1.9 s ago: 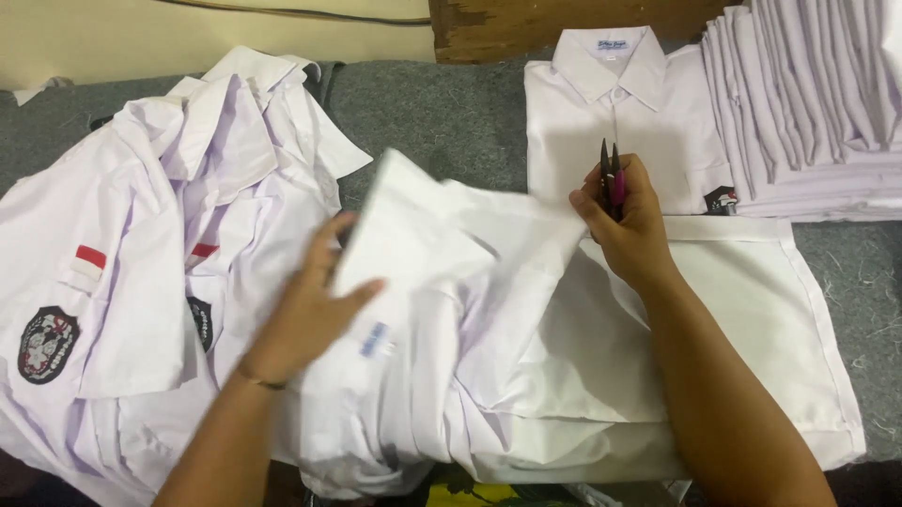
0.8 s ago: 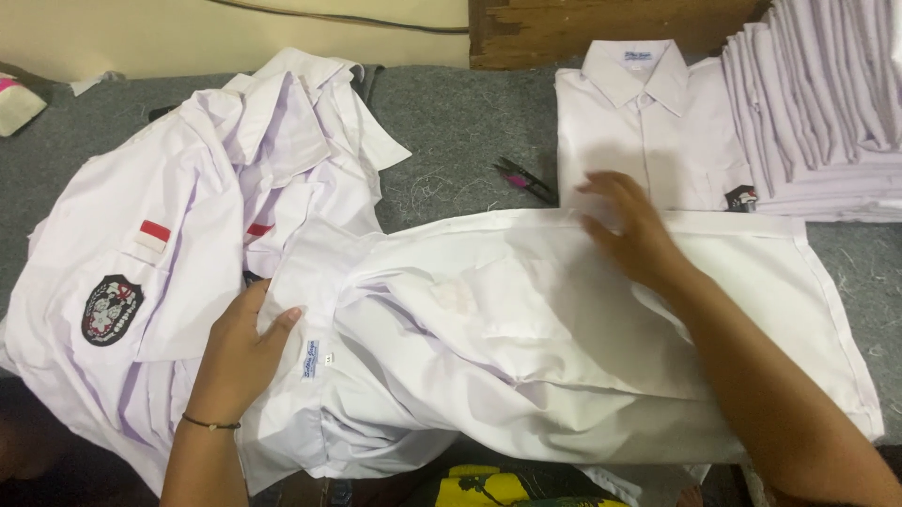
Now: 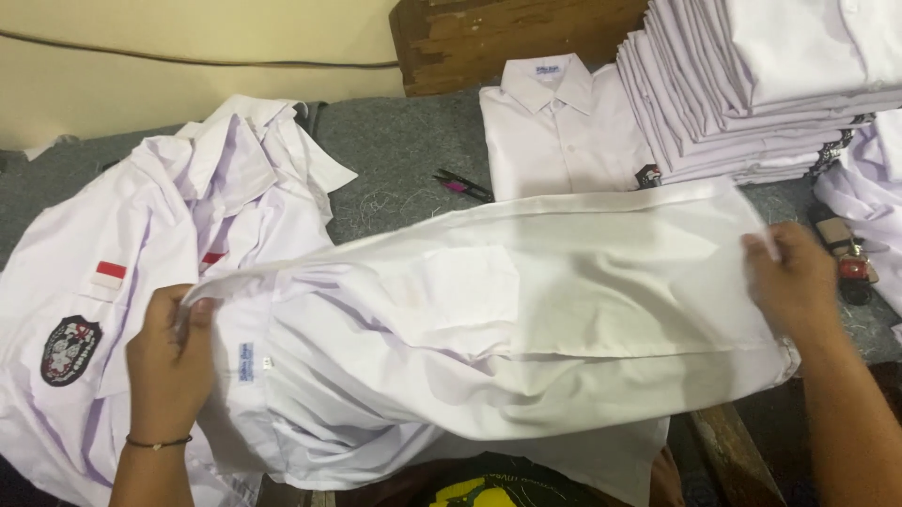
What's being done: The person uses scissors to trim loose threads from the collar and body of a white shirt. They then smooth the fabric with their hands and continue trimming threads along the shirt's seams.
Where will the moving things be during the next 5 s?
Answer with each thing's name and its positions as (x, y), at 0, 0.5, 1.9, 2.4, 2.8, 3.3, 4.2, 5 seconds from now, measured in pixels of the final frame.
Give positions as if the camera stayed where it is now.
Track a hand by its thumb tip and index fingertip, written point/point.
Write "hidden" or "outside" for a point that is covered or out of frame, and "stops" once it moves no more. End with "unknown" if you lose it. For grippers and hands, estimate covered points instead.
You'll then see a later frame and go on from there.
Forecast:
white collared shirt with blue neck label: (472, 313) (484, 332) (486, 333) (489, 336) (490, 338) (491, 330) (490, 315) (478, 325)
left hand: (205, 302)/(203, 302) (216, 285)/(217, 279) (469, 228)/(469, 229) (439, 216)/(450, 215) (304, 286)/(242, 239) (252, 279)/(236, 252) (438, 384)/(459, 389) (438, 453)/(426, 467)
right hand: (750, 238)/(753, 255) (772, 241)/(780, 239) (756, 267)/(768, 275) (760, 265)/(772, 276) (785, 259)/(793, 265) (790, 229)/(802, 234) (662, 346)/(657, 334) (675, 403)/(680, 405)

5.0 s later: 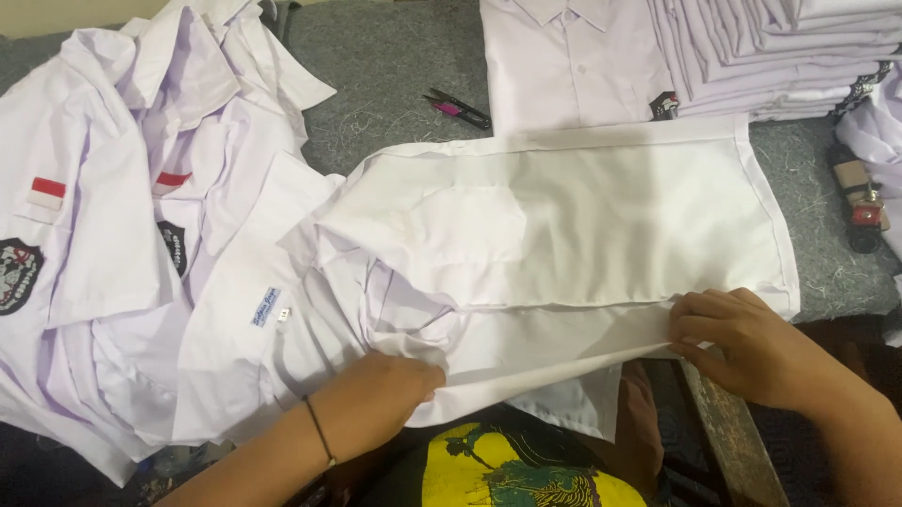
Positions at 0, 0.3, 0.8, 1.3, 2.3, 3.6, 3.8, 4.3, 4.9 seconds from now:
left hand: (426, 395)/(413, 409) (482, 349)/(478, 337) (489, 295)/(509, 296) (523, 304)/(516, 311) (509, 307)/(511, 313) (461, 316)/(476, 286) (460, 323)/(465, 302) (458, 292)/(461, 302) (470, 313)/(457, 303)
right hand: (675, 349)/(678, 352) (669, 330)/(663, 314) (668, 296)/(672, 299) (669, 295)/(670, 295) (670, 294)/(672, 292) (669, 295)/(670, 293) (670, 293)/(672, 294) (666, 293)/(670, 295) (747, 265)/(753, 271)

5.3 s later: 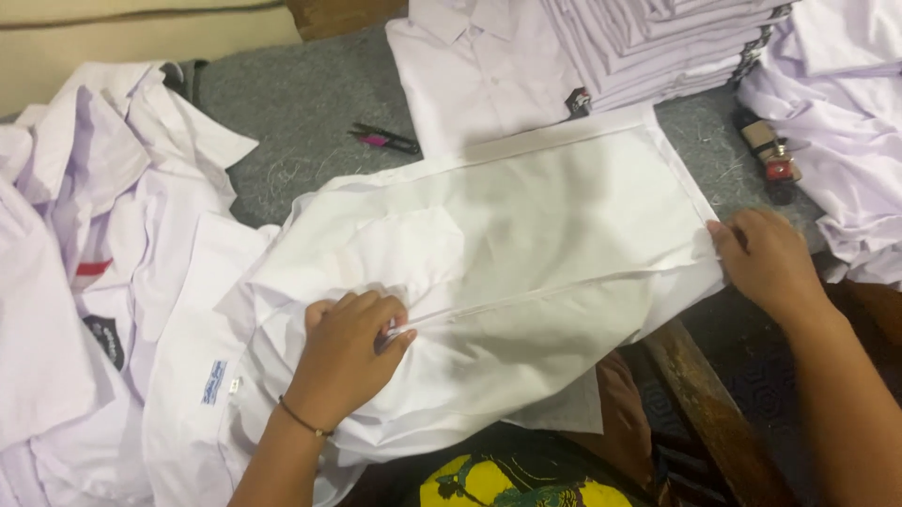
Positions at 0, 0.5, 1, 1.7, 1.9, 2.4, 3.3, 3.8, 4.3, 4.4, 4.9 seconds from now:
white collared shirt with blue neck label: (426, 289) (423, 295) (421, 288) (420, 291) (412, 297) (412, 299) (414, 303) (418, 304) (426, 304) stops
left hand: (409, 336)/(399, 339) (415, 318)/(403, 307) (404, 317)/(363, 260) (198, 308)/(173, 295) (98, 301)/(85, 299) (246, 305)/(255, 269) (360, 283)/(358, 244) (379, 257)/(352, 214) (347, 237)/(316, 206) (334, 240)/(300, 210) (456, 245)/(418, 201)
right hand: (715, 225)/(736, 251) (655, 227)/(641, 193) (524, 237)/(517, 196) (696, 199)/(733, 205) (711, 191)/(727, 207) (671, 186)/(688, 179) (559, 205)/(556, 158) (576, 175)/(574, 132) (568, 184)/(555, 158) (625, 174)/(621, 138) (437, 265)/(424, 220)

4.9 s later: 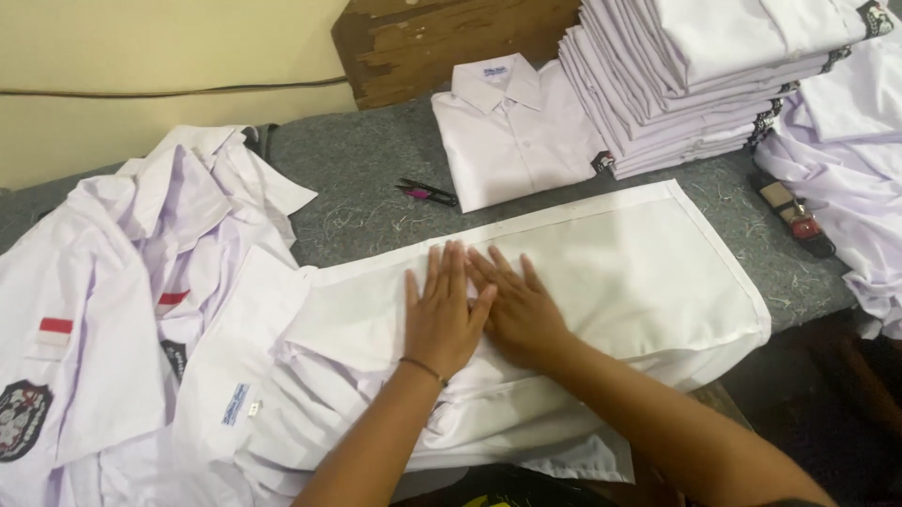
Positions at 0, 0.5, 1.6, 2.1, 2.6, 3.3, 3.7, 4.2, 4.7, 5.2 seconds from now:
left hand: (494, 288)/(459, 247) (370, 303)/(345, 271) (430, 310)/(414, 278) (430, 316)/(418, 277) (432, 315)/(420, 278) (431, 314)/(417, 276) (429, 317)/(415, 278) (427, 317)/(413, 278) (425, 314)/(410, 279) (507, 330)/(462, 272)
right hand: (473, 307)/(463, 265) (689, 244)/(709, 201) (501, 330)/(486, 291) (773, 247)/(770, 200) (704, 282)/(689, 244) (696, 254)/(700, 214) (492, 307)/(494, 248) (648, 211)/(662, 178) (481, 278)/(473, 245) (610, 226)/(614, 197)

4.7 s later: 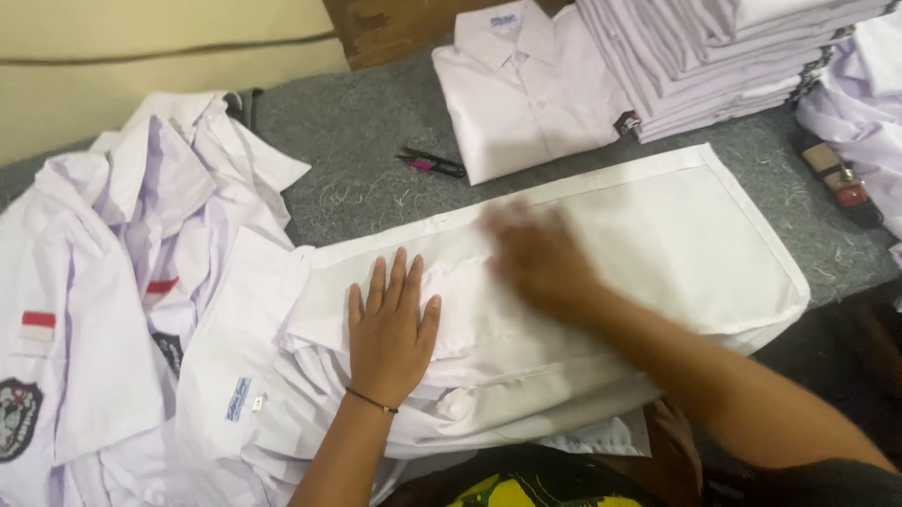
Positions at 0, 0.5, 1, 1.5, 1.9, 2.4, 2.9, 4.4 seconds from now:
left hand: (436, 298)/(418, 260) (526, 314)/(474, 250) (542, 328)/(481, 258) (533, 318)/(478, 254) (573, 387)/(588, 341) (477, 331)/(441, 279) (472, 333)/(437, 282) (470, 334)/(438, 280)
right hand: (494, 256)/(485, 219) (637, 195)/(641, 161) (635, 197)/(639, 162) (636, 201)/(640, 165) (626, 206)/(629, 172) (596, 235)/(574, 196) (510, 314)/(486, 277) (623, 268)/(609, 220)

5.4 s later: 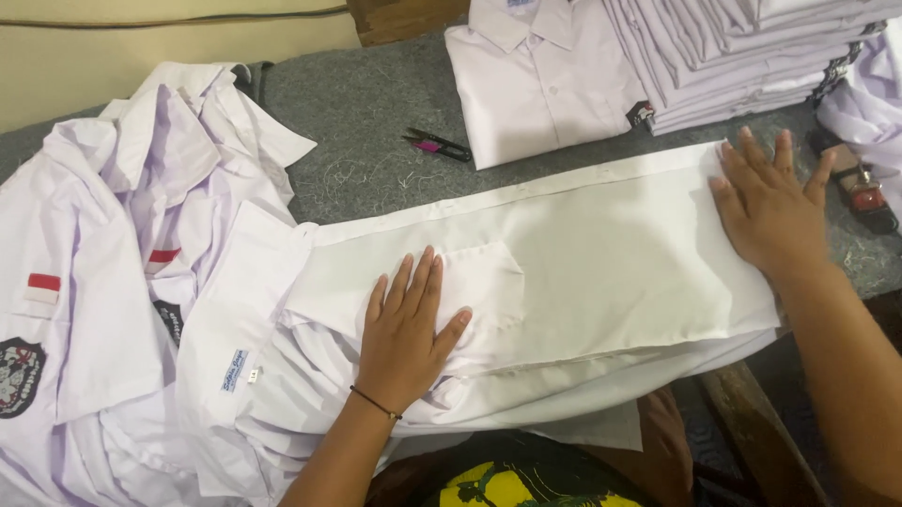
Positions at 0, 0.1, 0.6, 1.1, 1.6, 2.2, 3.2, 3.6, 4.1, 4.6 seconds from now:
white collared shirt with blue neck label: (472, 310) (471, 309) (471, 308) (473, 308) (472, 307) (475, 309) (487, 299) (487, 299) (472, 304) (462, 296)
black and magenta thread snips: (437, 145) (437, 145) (437, 145) (437, 145) (437, 145) (437, 145) (452, 154) (776, 120) (822, 135) (792, 137)
left hand: (466, 316)/(438, 259) (465, 315)/(437, 259) (464, 315)/(438, 258) (466, 313)/(438, 258) (464, 313)/(438, 257) (471, 310)/(444, 258) (490, 290)/(474, 248) (613, 246)/(614, 216) (733, 165)/(727, 135) (704, 147)/(714, 151)
right hand: (715, 180)/(724, 146) (726, 177)/(738, 150) (732, 165)/(743, 149) (736, 150)/(746, 151) (722, 140)/(734, 139) (716, 134)/(728, 133) (493, 168)/(476, 174) (792, 150)/(803, 141) (822, 146)/(813, 134) (782, 152)/(787, 139)

